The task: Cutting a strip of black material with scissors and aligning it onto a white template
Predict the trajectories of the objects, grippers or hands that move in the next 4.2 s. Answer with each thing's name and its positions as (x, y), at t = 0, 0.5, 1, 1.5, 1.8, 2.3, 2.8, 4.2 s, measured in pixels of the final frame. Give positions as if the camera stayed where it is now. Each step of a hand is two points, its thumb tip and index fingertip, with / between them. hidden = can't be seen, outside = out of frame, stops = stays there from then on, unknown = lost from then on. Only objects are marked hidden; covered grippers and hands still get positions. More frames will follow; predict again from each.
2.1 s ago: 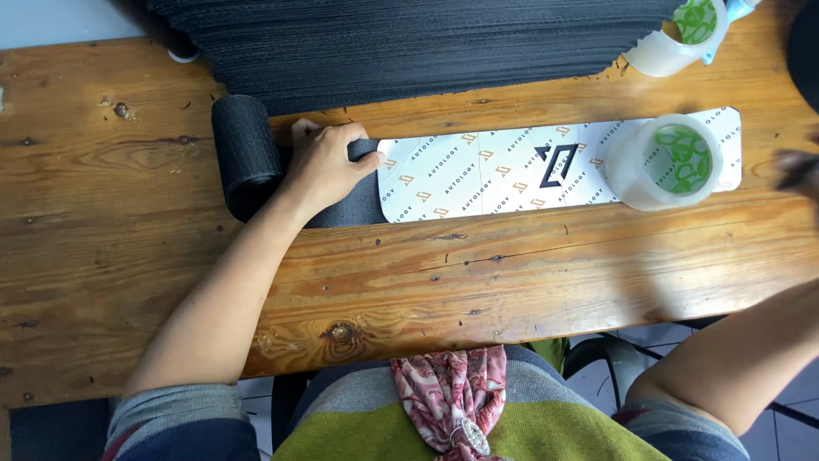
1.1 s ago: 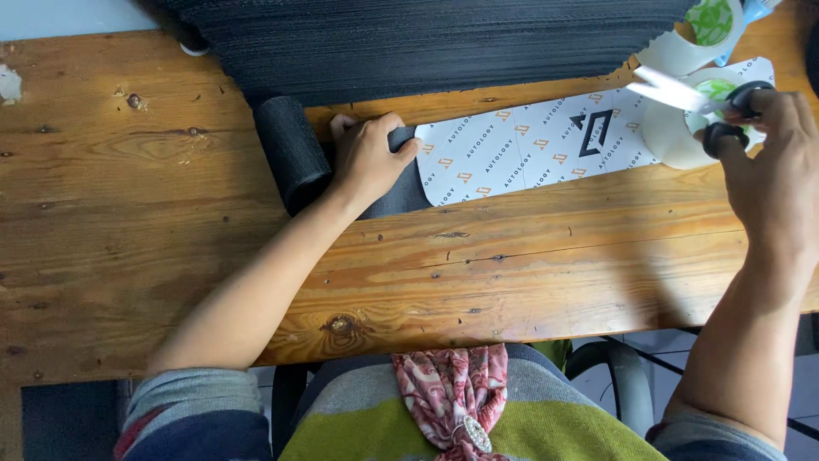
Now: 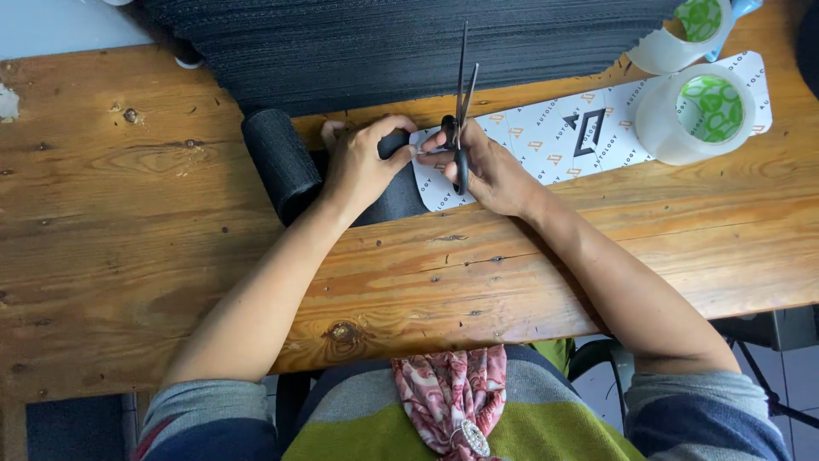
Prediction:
rolled strip of black material: (294, 172) (295, 172) (290, 170) (287, 170) (290, 170) (292, 171) (275, 172) (283, 165)
left hand: (417, 150)/(416, 125) (413, 150)/(416, 129) (412, 147)/(405, 130) (415, 141)/(406, 136) (413, 143)/(405, 136) (412, 144)/(402, 136) (400, 147)/(391, 136) (412, 140)/(399, 138)
right hand: (444, 167)/(436, 145) (437, 171)/(434, 142) (430, 164)/(438, 135) (431, 164)/(439, 133) (426, 170)/(433, 132) (433, 156)/(435, 116) (433, 150)/(436, 120) (436, 154)/(438, 122)

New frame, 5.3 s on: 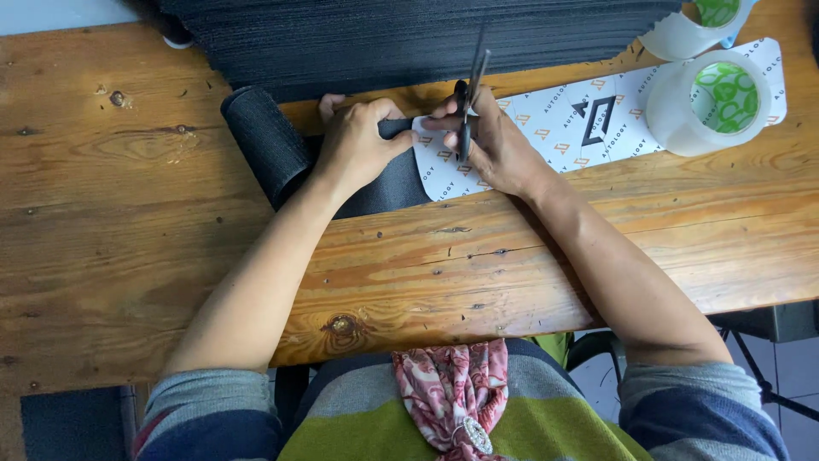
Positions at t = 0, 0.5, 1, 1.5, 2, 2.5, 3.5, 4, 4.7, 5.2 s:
right hand: (447, 138)/(450, 112) (436, 147)/(446, 120) (441, 136)/(445, 124) (439, 134)/(444, 124) (438, 132)/(444, 123) (437, 133)/(443, 124) (441, 124)/(447, 116) (442, 125)/(448, 117) (449, 120)/(454, 115) (450, 125)/(447, 125)

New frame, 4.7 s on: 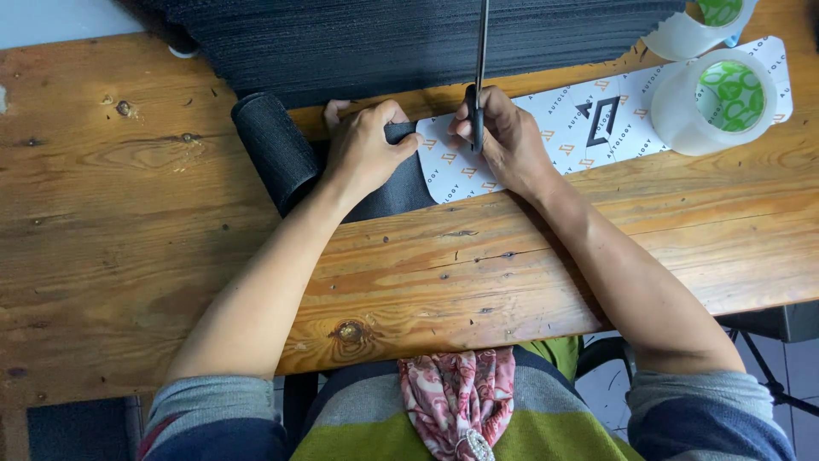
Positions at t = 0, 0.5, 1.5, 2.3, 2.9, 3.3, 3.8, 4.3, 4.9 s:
black-handled scissors: (477, 95) (479, 102) (483, 116) (484, 115) (484, 112) (479, 111) (478, 118) stops
left hand: (422, 132)/(407, 128) (422, 133)/(410, 123) (421, 128)/(418, 118) (419, 128)/(428, 111) (418, 127)/(424, 120) (421, 129)/(426, 119) (405, 116)/(410, 128) (408, 117)/(418, 120) (427, 124)/(425, 127)
right hand: (453, 120)/(459, 115) (455, 125)/(452, 124) (456, 139)/(458, 134) (459, 138)/(458, 135) (459, 136)/(458, 133) (456, 137)/(453, 131) (460, 145)/(455, 135) (461, 146)/(455, 134) (454, 145)/(455, 138)

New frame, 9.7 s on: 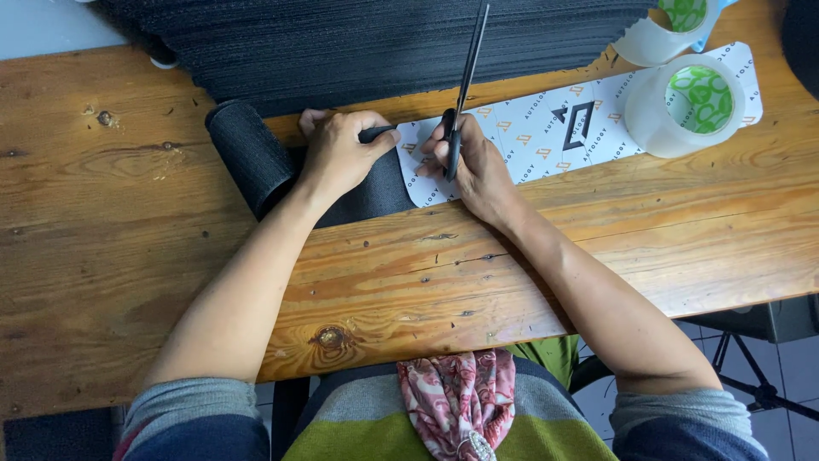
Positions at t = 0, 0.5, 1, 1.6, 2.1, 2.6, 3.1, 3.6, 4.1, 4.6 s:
left hand: (398, 133)/(395, 136) (396, 133)/(396, 136) (397, 134)/(397, 131) (397, 137)/(405, 122) (397, 137)/(403, 124) (399, 137)/(405, 122) (398, 137)/(402, 124) (399, 137)/(391, 138) stops

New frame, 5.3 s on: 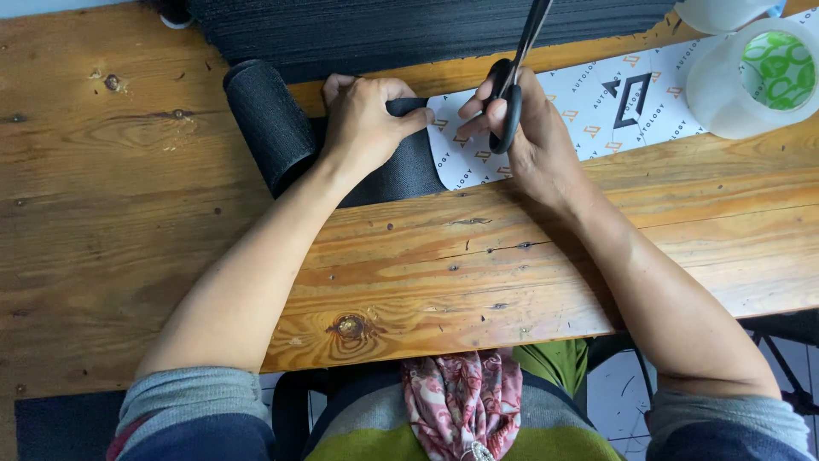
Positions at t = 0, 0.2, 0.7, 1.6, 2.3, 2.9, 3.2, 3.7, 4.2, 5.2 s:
black-handled scissors: (513, 79) (492, 73) (494, 75) (496, 168) (481, 110) (488, 109) (493, 116) (499, 141) (510, 250) (465, 228)
right hand: (495, 104)/(482, 95) (476, 95)/(471, 89) (468, 99)/(469, 97) (503, 186)/(470, 217) (478, 134)/(452, 139) (486, 135)/(455, 140) (490, 139)/(459, 142) (509, 164)/(470, 190) (528, 272)/(498, 304) (478, 241)/(456, 280)

